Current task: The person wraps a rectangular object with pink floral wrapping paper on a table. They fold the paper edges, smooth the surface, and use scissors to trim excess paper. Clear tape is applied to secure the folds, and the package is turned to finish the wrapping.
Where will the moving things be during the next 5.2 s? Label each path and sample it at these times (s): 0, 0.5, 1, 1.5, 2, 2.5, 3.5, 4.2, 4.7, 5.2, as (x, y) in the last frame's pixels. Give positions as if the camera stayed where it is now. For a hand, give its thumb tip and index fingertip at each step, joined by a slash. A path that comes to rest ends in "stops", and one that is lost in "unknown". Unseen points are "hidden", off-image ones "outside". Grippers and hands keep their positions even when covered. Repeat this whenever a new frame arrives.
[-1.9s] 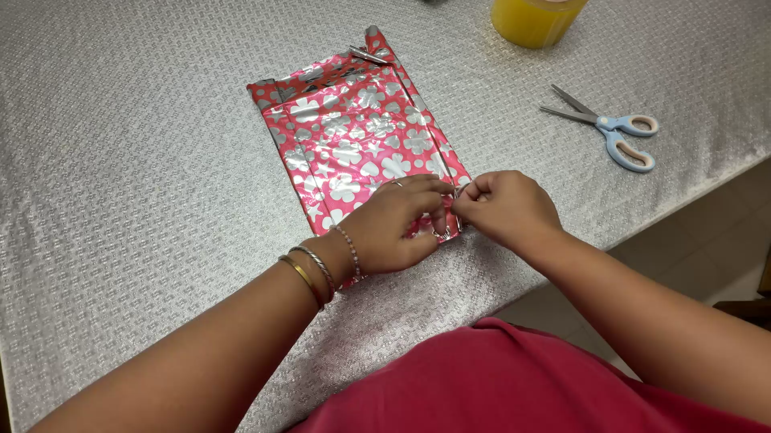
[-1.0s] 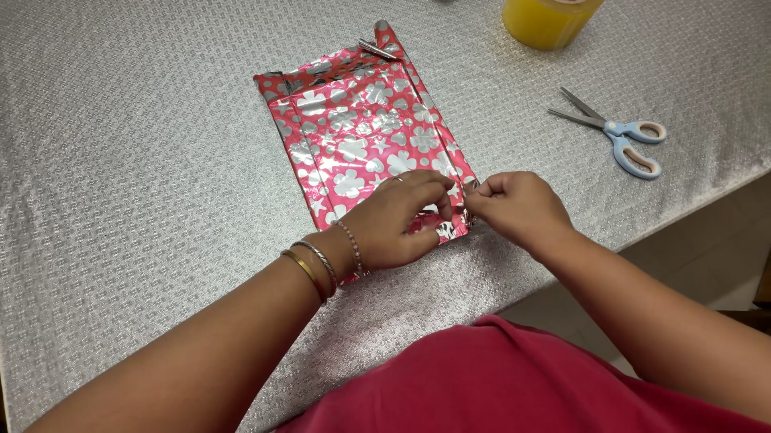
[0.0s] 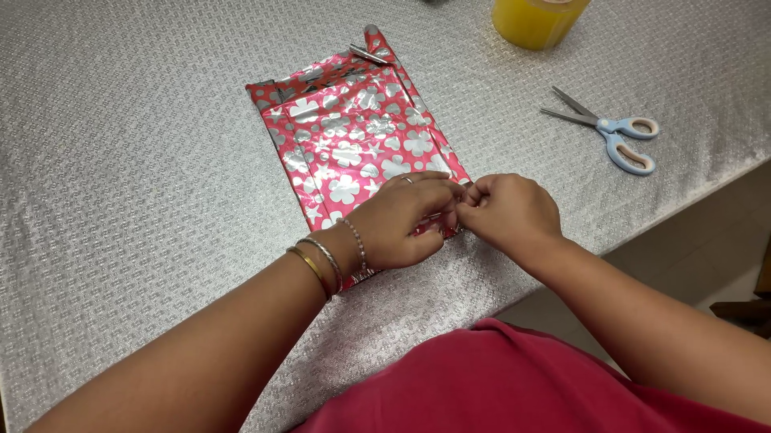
light blue scissors: (604, 125) (604, 125) (604, 125) (604, 125) (604, 125) (604, 125) (613, 129) (542, 205) (500, 226) (493, 227)
small piece of clear tape: hidden hidden (467, 216) (492, 176) (468, 166) (476, 162) (457, 174) (450, 166) (453, 179) (446, 183)
left hand: (434, 235)/(443, 225) (433, 243)/(451, 216) (457, 227)/(451, 201) (457, 255)/(447, 207) (455, 268)/(450, 211) (467, 214)/(440, 185) (454, 178)/(446, 192) (445, 168)/(437, 189) (446, 181)/(444, 194) (446, 184)/(450, 191)
right hand: (459, 215)/(471, 215) (473, 206)/(480, 199) (480, 221)/(459, 206) (502, 172)/(498, 176) (474, 160)/(465, 151) (489, 149)/(477, 156) (627, 176)/(654, 161) (610, 288)/(552, 265) (551, 289)/(532, 271) (542, 287)/(524, 271)

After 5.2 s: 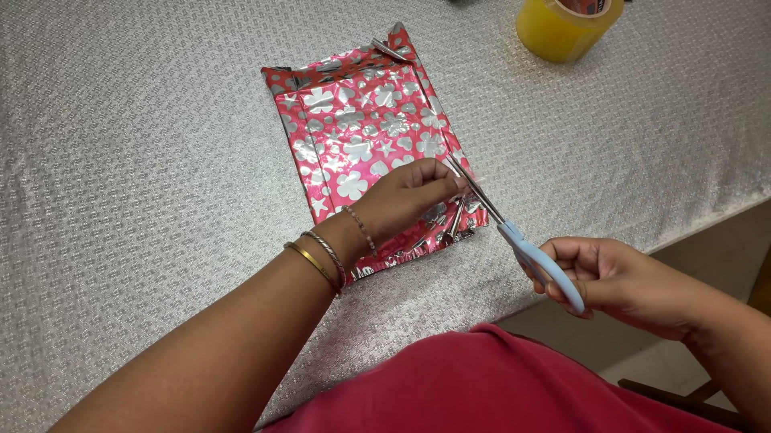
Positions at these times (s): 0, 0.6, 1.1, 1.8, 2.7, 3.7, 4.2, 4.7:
light blue scissors: (507, 230) (511, 223) (507, 214) (514, 212) (546, 149) stops
small piece of clear tape: (461, 182) (472, 185) (470, 174) (460, 173) (477, 196) hidden hidden hidden
left hand: (461, 183)/(463, 190) (457, 188)/(470, 178) (453, 198)/(471, 180) (454, 170)/(453, 177) (473, 223)/(479, 208) (458, 262)/(468, 237) (461, 273)/(471, 247) (460, 275)/(468, 251)
right hand: (548, 294)/(529, 277) (549, 291)/(533, 282) (593, 253)/(556, 280) (594, 248)/(559, 272) (532, 172)/(536, 163) (490, 171)/(489, 172) (473, 176)/(475, 181) (475, 176)/(481, 179)

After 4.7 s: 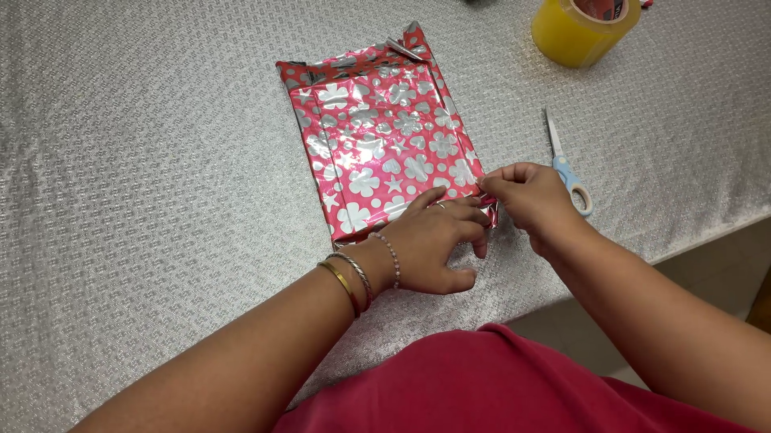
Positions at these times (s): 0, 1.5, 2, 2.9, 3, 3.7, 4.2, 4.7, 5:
left hand: (466, 281)/(474, 258) (349, 263)/(342, 252) (363, 266)/(358, 262) (478, 258)/(469, 225) (477, 257)/(468, 227) (477, 263)/(468, 228) (467, 253)/(475, 235) (468, 257)/(473, 247) (380, 264)/(384, 244)
right hand: (483, 182)/(489, 185) (481, 210)/(496, 198) (506, 204)/(508, 195) (483, 222)/(483, 202) (482, 222)/(483, 207) (488, 218)/(505, 199) (508, 208)/(503, 192) (488, 209)/(484, 204) (484, 211)/(479, 210)

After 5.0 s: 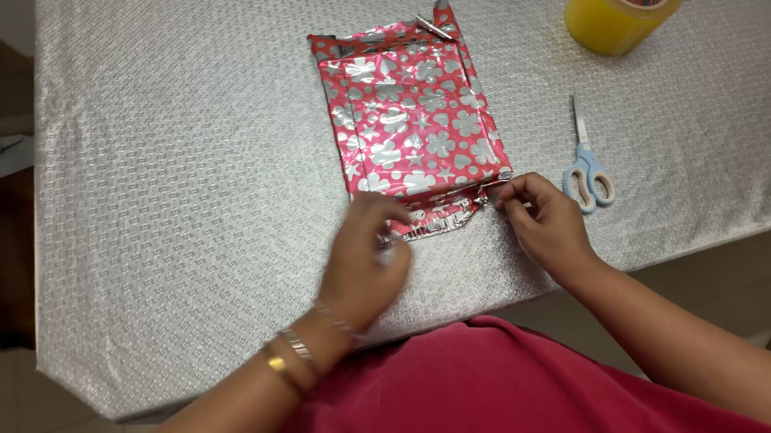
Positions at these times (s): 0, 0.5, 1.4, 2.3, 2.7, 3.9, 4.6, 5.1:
left hand: (398, 243)/(404, 223) (378, 231)/(378, 222) (396, 260)/(398, 221) (379, 258)/(394, 247) (381, 256)/(400, 230) (388, 232)/(386, 223) (382, 239)/(391, 217) (379, 239)/(393, 218)
right hand: (507, 200)/(502, 199) (501, 202)/(496, 194) (492, 212)/(482, 195) (478, 214)/(479, 203) (480, 212)/(480, 200) (477, 202)/(478, 191) (465, 211)/(465, 195) (460, 206)/(462, 193)

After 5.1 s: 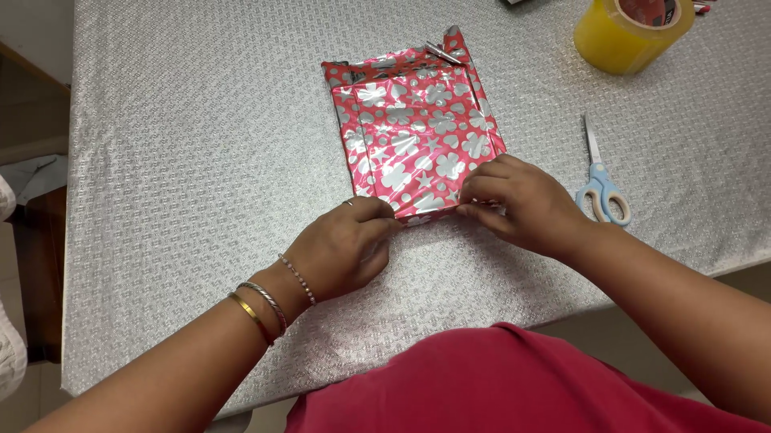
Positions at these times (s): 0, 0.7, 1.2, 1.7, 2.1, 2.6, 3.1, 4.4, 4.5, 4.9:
left hand: (384, 249)/(397, 228) (420, 279)/(440, 255) (433, 281)/(450, 234) (417, 268)/(437, 199) (416, 276)/(440, 215) (413, 282)/(433, 222) (413, 282)/(436, 223) (413, 256)/(427, 180) (420, 264)/(440, 191) (420, 262)/(441, 180)
right hand: (464, 216)/(467, 203) (457, 205)/(461, 194) (455, 201)/(460, 191) (507, 189)/(493, 178) (491, 221)/(467, 195) (473, 215)/(441, 183) (431, 146)/(406, 116) (459, 223)/(466, 208) stops

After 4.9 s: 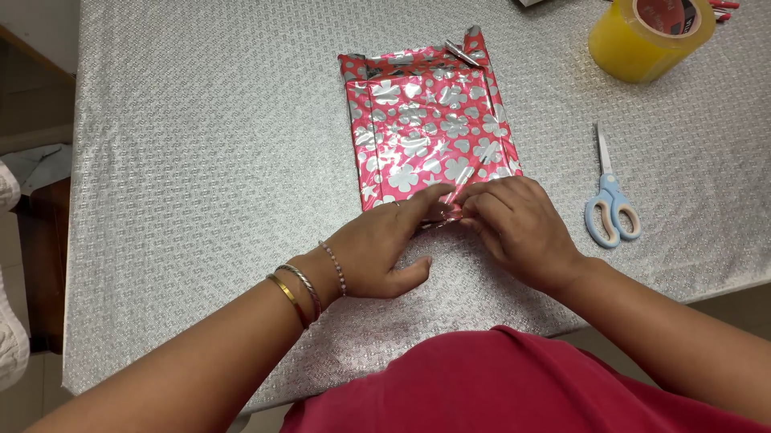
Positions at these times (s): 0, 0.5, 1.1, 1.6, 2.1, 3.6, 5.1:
package in pink and silver floral wrapping paper: (430, 138) (427, 138) (429, 143) (433, 143) (430, 145) (428, 154) (426, 144)
left hand: (422, 266)/(446, 184) (439, 255)/(457, 176) (431, 237)/(454, 170) (429, 228)/(455, 170) (427, 227)/(452, 173) (422, 234)/(444, 181) (408, 254)/(419, 216)
right hand: (465, 225)/(469, 210) (463, 223)/(465, 211) (470, 254)/(478, 224) (461, 267)/(462, 250) (462, 268)/(466, 256) (486, 269)/(470, 247) (459, 231)/(461, 222)

